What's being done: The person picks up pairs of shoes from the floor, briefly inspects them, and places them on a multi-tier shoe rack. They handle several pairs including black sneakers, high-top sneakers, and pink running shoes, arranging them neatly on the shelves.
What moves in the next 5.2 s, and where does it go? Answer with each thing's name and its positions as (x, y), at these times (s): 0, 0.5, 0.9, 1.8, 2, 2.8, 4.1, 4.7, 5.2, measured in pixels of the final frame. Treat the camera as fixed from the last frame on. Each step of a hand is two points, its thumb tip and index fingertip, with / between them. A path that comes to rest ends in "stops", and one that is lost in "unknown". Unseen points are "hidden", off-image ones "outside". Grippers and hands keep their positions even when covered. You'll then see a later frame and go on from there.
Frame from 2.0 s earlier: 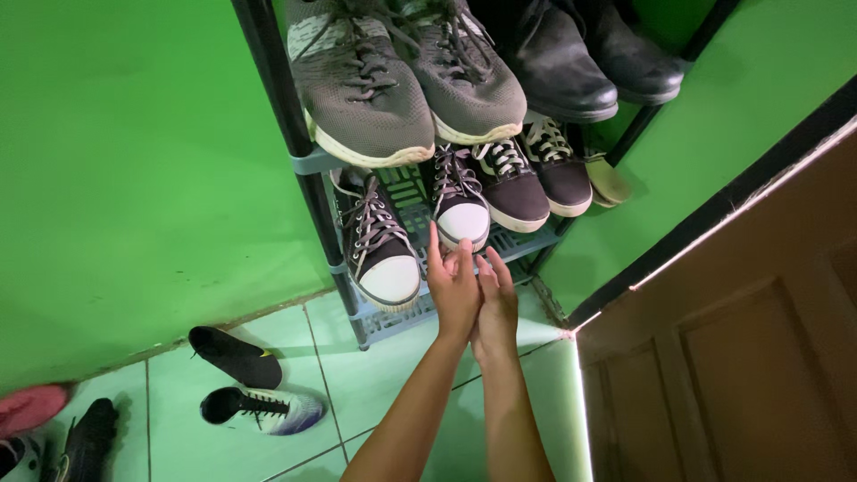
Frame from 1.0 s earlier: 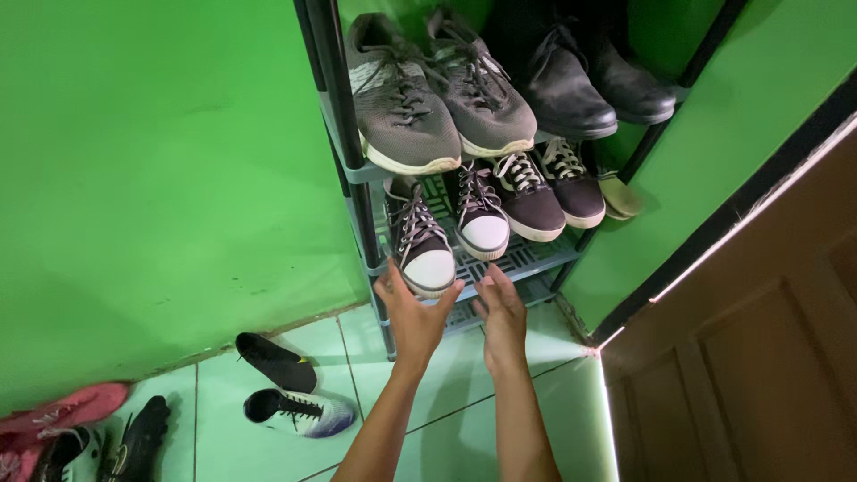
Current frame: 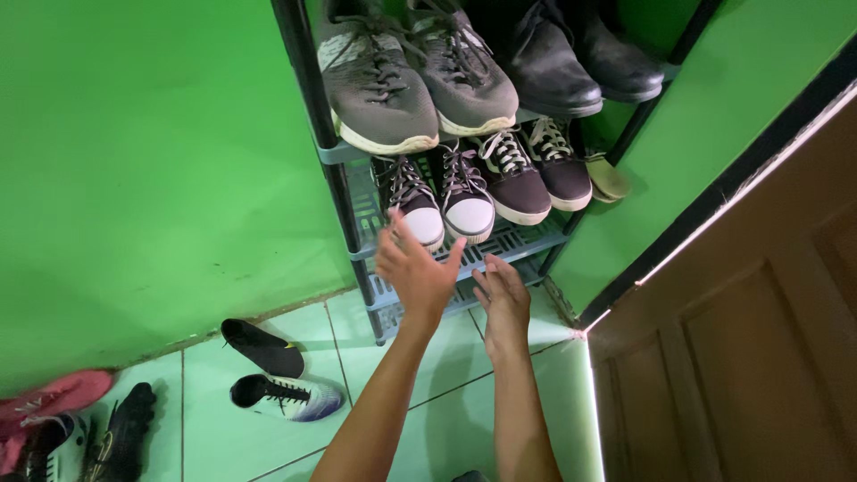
black sneaker with white toe cap: (411, 201) (399, 204) (399, 204) (396, 202) (395, 203) (414, 219) stops
black sneaker with white toe cap: (463, 193) (456, 184) (450, 187) (450, 190) (447, 187) (465, 212) stops
left hand: (464, 239)/(400, 212) (474, 238)/(486, 207) (477, 231)/(487, 196) (467, 247)/(479, 226) (461, 244)/(471, 219) (467, 265)/(472, 224) (403, 320)/(369, 276) (329, 381)/(293, 343) (306, 458)/(267, 409)
right hand: (491, 267)/(488, 256) (497, 272)/(494, 259) (495, 272)/(492, 261) (495, 270)/(492, 259) (497, 270)/(494, 260) (498, 269)/(493, 259) (450, 286)/(464, 264) (408, 333)/(425, 302) (346, 419)/(366, 373)

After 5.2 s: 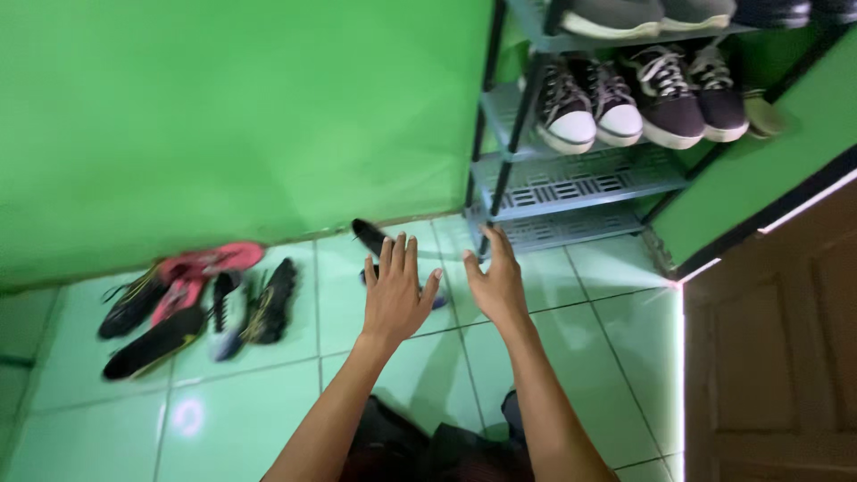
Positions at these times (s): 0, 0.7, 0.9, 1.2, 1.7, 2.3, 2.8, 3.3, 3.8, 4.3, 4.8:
left hand: (437, 274)/(409, 240) (358, 300)/(315, 261) (346, 292)/(300, 257) (292, 321)/(246, 291) (205, 362)/(143, 340) (219, 354)/(159, 328) (192, 370)/(125, 347) (241, 344)/(185, 316) (203, 365)/(141, 341) (176, 371)/(111, 350) (143, 383)/(77, 370)
right hand: (467, 253)/(483, 225) (399, 291)/(417, 238) (366, 279)/(389, 227) (335, 284)/(352, 233) (267, 335)/(277, 281) (262, 327)/(273, 272) (238, 338)/(251, 282) (286, 316)/(298, 264) (260, 327)/(268, 273) (252, 328)/(256, 276) (217, 331)/(210, 279)

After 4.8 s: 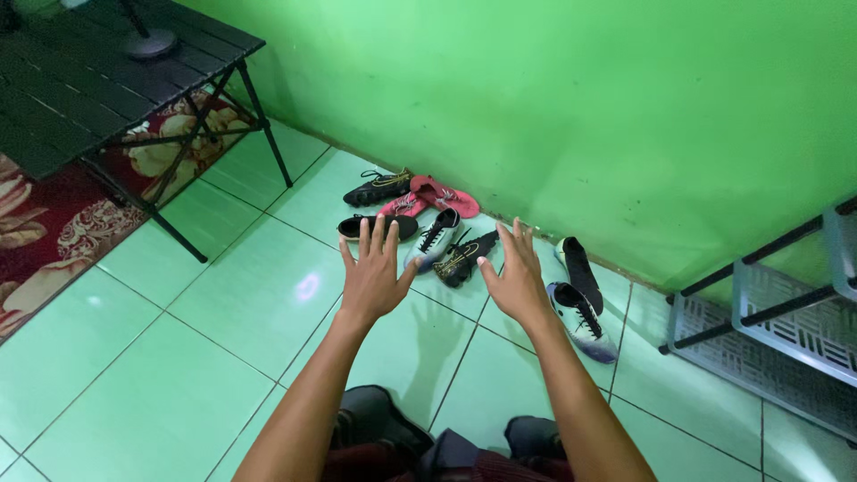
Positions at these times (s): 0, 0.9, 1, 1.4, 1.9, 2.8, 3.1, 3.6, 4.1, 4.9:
pink shoe with grey laces: (446, 197) (446, 197) (446, 197) (446, 197) (434, 201) (573, 200) (627, 221) (606, 222) (590, 209) (588, 209)
left hand: (417, 260)/(390, 222) (425, 244)/(407, 223) (425, 246)/(408, 227) (423, 231)/(412, 214) (410, 214)/(409, 209) (507, 229)/(508, 229) (550, 259)/(545, 249) (553, 258)/(540, 249) (539, 247)/(510, 216) (478, 221)/(532, 215)
right hand: (480, 262)/(501, 223) (466, 275)/(479, 249) (463, 278)/(472, 252) (461, 291)/(468, 268) (473, 287)/(482, 264) (552, 218)/(561, 216) (599, 248)/(611, 243) (587, 261)/(605, 250) (572, 252)/(586, 236) (559, 251)/(535, 242)

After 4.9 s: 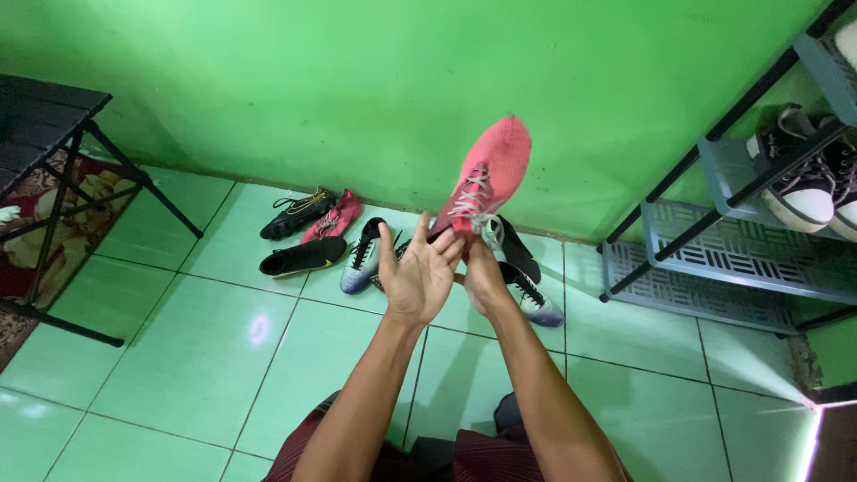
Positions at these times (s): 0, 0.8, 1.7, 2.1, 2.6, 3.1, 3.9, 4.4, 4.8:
pink shoe with grey laces: (483, 181) (466, 200) (430, 224) (413, 232) (420, 238) (421, 243) (500, 194) (539, 223) (537, 225)
pink shoe with grey laces: (333, 218) (333, 218) (333, 218) (333, 218) (323, 213) (328, 197) (453, 170) (497, 199) (464, 182)
left hand: (374, 222)/(436, 199) (405, 221)/(419, 205) (370, 224)/(384, 233) (346, 235)/(345, 236) (357, 219)/(338, 206) (357, 207)/(342, 203) (434, 267)/(451, 259) (474, 305)/(478, 275) (460, 265)/(469, 251)
right hand: (478, 228)/(455, 223) (449, 248)/(460, 229) (438, 258)/(439, 251) (421, 257)/(422, 257) (425, 272)/(427, 269) (424, 274)/(424, 274) (492, 228)/(483, 214) (514, 231)/(499, 217) (510, 217)/(492, 211)

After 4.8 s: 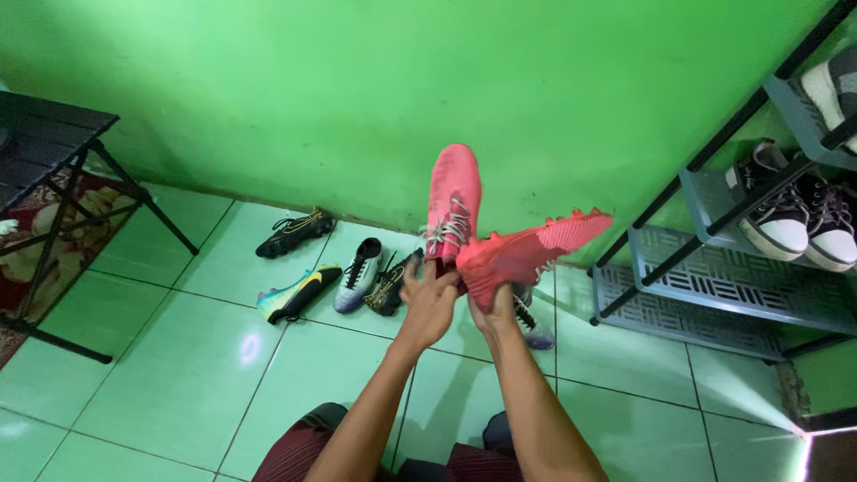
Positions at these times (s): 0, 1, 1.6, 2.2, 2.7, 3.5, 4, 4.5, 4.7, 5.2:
pink shoe with grey laces: (526, 252) (522, 262) (486, 222) (488, 230) (483, 228) (461, 229) (454, 232) (460, 236) (459, 238) (466, 254)
pink shoe with grey laces: (453, 210) (450, 214) (427, 213) (442, 217) (436, 223) (409, 217) (408, 222) (414, 219) (413, 220) (425, 227)
left hand: (452, 289)/(461, 276) (448, 279)/(451, 247) (445, 293)/(435, 257) (453, 299)/(449, 265) (449, 306)/(446, 283) (447, 278)/(427, 263) (432, 278)/(426, 260) (436, 282)/(428, 270) (441, 278)/(429, 267) (449, 281)/(437, 270)
right hand: (501, 244)/(484, 238) (496, 242)/(481, 236) (494, 272)/(504, 266) (491, 266)/(488, 270) (488, 265)/(481, 272) (469, 266)/(475, 266) (479, 265)/(483, 235) (458, 277)/(481, 250) (451, 289)/(470, 263) (524, 244)/(514, 263)

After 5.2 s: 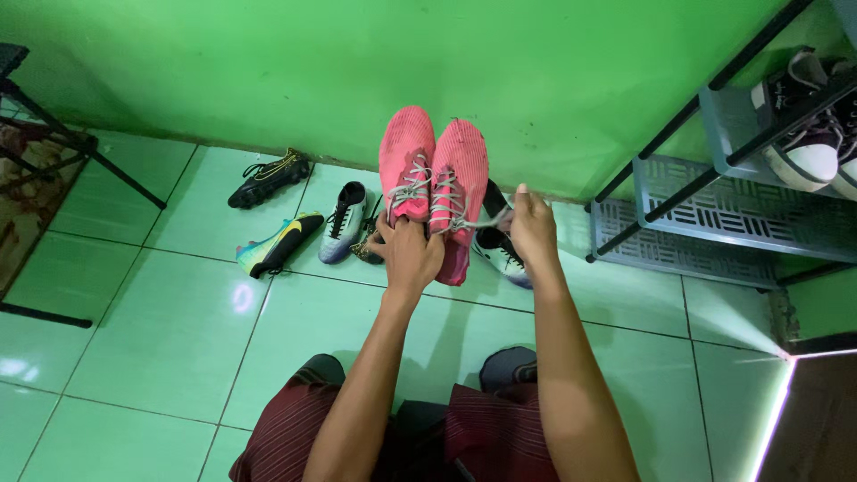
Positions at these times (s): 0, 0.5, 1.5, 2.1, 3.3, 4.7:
pink shoe with grey laces: (457, 198) (450, 202) (458, 216) (464, 233) (570, 214) (747, 304)
pink shoe with grey laces: (407, 171) (400, 181) (413, 186) (423, 200) (518, 202) (692, 265)
left hand: (437, 230)/(424, 217) (435, 229)/(420, 219) (440, 239)/(428, 233) (449, 240)/(439, 233) (553, 263)/(530, 248) (712, 336)/(674, 321)
right hand: (522, 185)/(509, 205) (470, 225)/(472, 240) (471, 237)/(486, 209) (475, 183)/(488, 184) (559, 300)/(596, 254) (756, 351)/(745, 332)

